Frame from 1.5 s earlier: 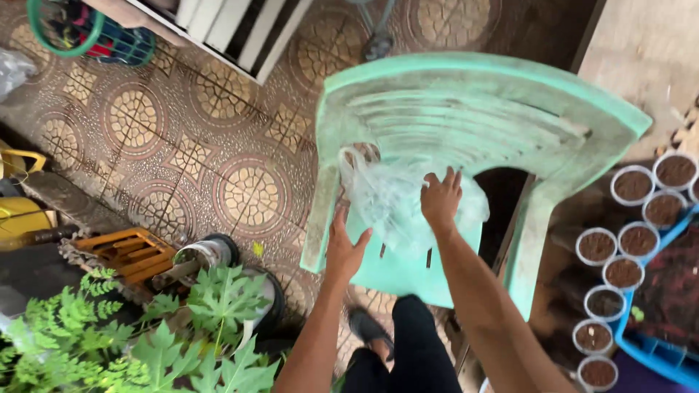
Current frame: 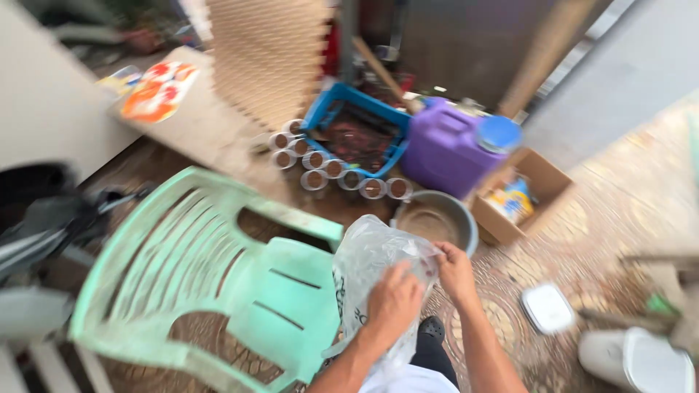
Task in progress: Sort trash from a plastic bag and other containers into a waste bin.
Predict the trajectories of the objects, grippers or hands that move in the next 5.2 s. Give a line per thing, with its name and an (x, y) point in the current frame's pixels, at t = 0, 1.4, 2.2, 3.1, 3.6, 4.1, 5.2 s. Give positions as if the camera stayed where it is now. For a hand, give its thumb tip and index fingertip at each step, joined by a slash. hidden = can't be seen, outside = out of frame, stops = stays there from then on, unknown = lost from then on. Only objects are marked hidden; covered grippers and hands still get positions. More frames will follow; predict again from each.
translucent printed plastic bag: (377, 273) (682, 275) outside (696, 387) (674, 376) (635, 368) outside
left hand: (423, 290)/(416, 285) outside outside (681, 346)/(697, 359) (663, 373)/(654, 376) (631, 339)/(641, 340) (667, 388)/(665, 390)
right hand: (435, 253)/(426, 247) outside outside outside outside (683, 386)/outside outside

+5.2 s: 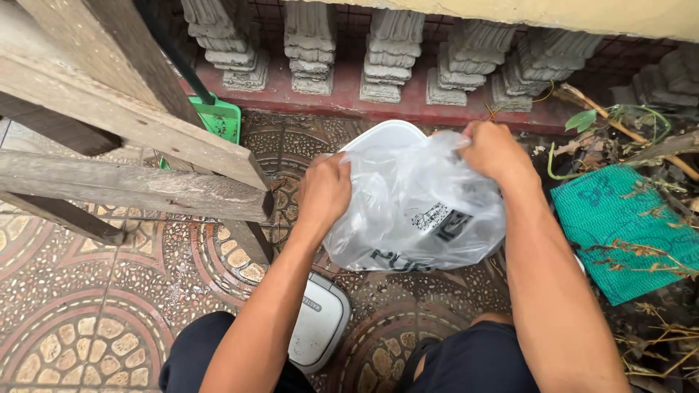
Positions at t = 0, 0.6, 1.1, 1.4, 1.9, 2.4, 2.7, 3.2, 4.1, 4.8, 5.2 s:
translucent printed plastic bag: (413, 207) (391, 210) (418, 203) (409, 201) (409, 191) (398, 185) (407, 185) (404, 176) (397, 204) (392, 174) (392, 190)
left hand: (345, 161)/(344, 155) (362, 145)/(367, 136) (385, 148)/(390, 136) (358, 171)/(369, 174) (353, 169)/(349, 136) (337, 176)/(318, 141) (363, 183)/(346, 145) (334, 172)/(323, 132) (345, 184)/(328, 176) (323, 177)/(318, 148) (324, 206)/(317, 186)
right hand: (460, 154)/(464, 144) (401, 144)/(399, 143) (492, 132)/(483, 128) (471, 136)/(465, 131) (424, 129)/(437, 118) (445, 138)/(445, 113) (448, 108)/(467, 86) (384, 184)/(378, 177) (375, 189)/(384, 183) (424, 125)/(396, 97) (456, 160)/(444, 146)

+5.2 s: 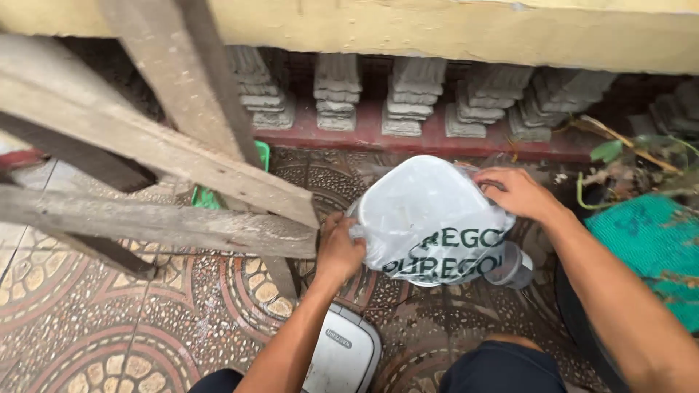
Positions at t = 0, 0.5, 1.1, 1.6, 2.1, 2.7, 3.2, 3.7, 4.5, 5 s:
translucent printed plastic bag: (428, 224) (442, 230) (434, 221) (428, 225) (428, 212) (430, 225) (426, 225) (420, 231) (418, 237) (406, 212)
white waste bin: (424, 218) (424, 218) (424, 218) (424, 218) (424, 218) (424, 218) (424, 218) (421, 231) (419, 236) (408, 211)
left hand: (361, 241)/(353, 221) (413, 280)/(388, 229) (388, 231)/(388, 215) (413, 286)/(399, 255) (406, 230)/(403, 226) (413, 296)/(406, 287) (403, 284)/(387, 297) (350, 239)/(351, 207) (345, 203)/(348, 209) (380, 235)/(373, 230)
right hand: (490, 194)/(476, 180) (512, 246)/(521, 215) (500, 206)/(514, 189) (485, 276)/(494, 206) (498, 222)/(513, 208) (507, 249)/(508, 238) (493, 256)/(486, 254) (497, 240)/(484, 240) (471, 211)/(471, 195) (462, 203)/(466, 191)

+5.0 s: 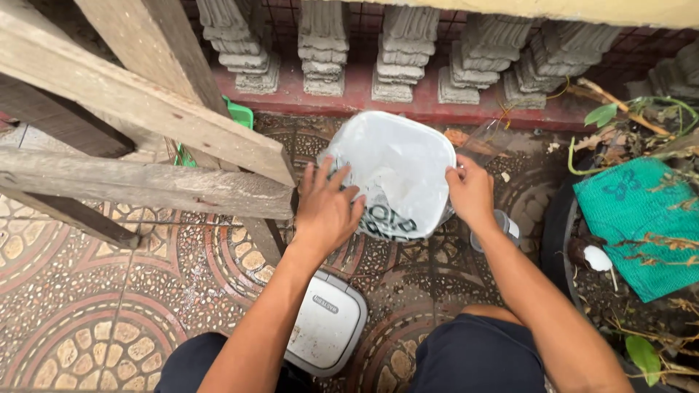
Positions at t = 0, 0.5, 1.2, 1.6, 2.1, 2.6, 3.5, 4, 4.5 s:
white bin lid with grey rim: (322, 324) (322, 324) (322, 324) (315, 322) (316, 323) (326, 314) (403, 198) (390, 172) (385, 167)
left hand: (362, 199)/(356, 195) (382, 226)/(360, 196) (338, 243)/(332, 225) (287, 285)/(283, 281) (277, 339)/(263, 345) (284, 322)/(284, 332) (358, 239)/(317, 201) (349, 213)/(330, 186) (329, 220)/(320, 188)
right hand: (449, 168)/(454, 156) (385, 198)/(365, 189) (391, 251)/(386, 255) (353, 287)/(353, 281) (335, 291)/(338, 281) (351, 285)/(355, 277) (464, 145)/(473, 132) (422, 117)/(428, 109) (412, 115)/(417, 112)

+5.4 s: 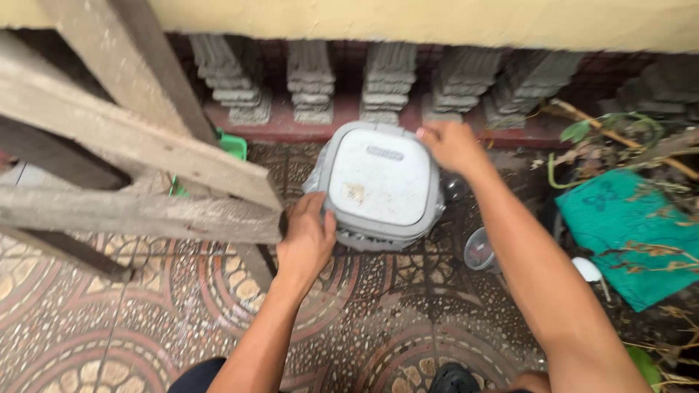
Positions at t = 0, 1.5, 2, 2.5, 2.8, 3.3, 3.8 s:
translucent printed plastic bag: (369, 240) (368, 234) (314, 182) stops
white waste bin: (377, 239) (373, 230) (350, 220) stops
round clear plastic tub with red wrapper: (481, 249) (481, 249) (481, 249) (478, 245) (492, 185) (442, 253) (405, 291)
left hand: (329, 213)/(322, 195) (321, 202)/(315, 192) (381, 230)/(370, 211) (432, 270)/(424, 240) (431, 269)/(425, 250) (389, 248)/(381, 221) (378, 270)/(374, 259)
right hand: (420, 131)/(425, 123) (432, 176)/(435, 166) (475, 224)/(489, 218) (482, 244)/(490, 235) (521, 177)/(527, 174) (454, 218)/(453, 207) (403, 259)/(406, 253)

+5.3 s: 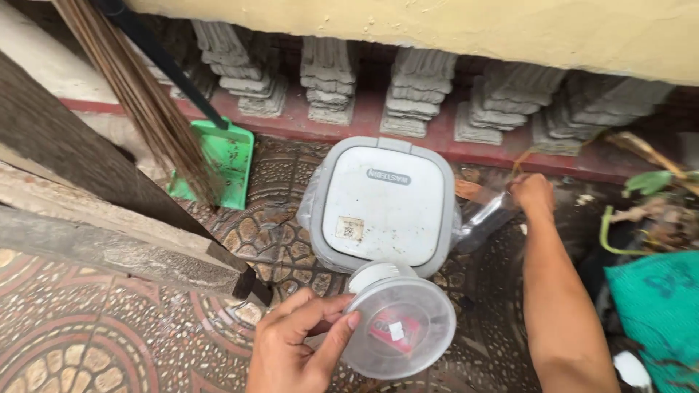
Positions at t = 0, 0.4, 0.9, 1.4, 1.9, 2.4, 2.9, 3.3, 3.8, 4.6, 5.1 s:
round clear plastic tub with red wrapper: (396, 325) (386, 333) outside hidden hidden hidden hidden hidden hidden hidden hidden
clear plastic bottle with yellow string: (488, 213) (533, 195) (372, 336) hidden hidden hidden hidden hidden hidden hidden hidden
left hand: (351, 318)/(349, 296) (353, 309)/(351, 292) outside unknown
right hand: (511, 182)/(516, 180) (557, 182)/(564, 186) (469, 328)/(463, 313) unknown

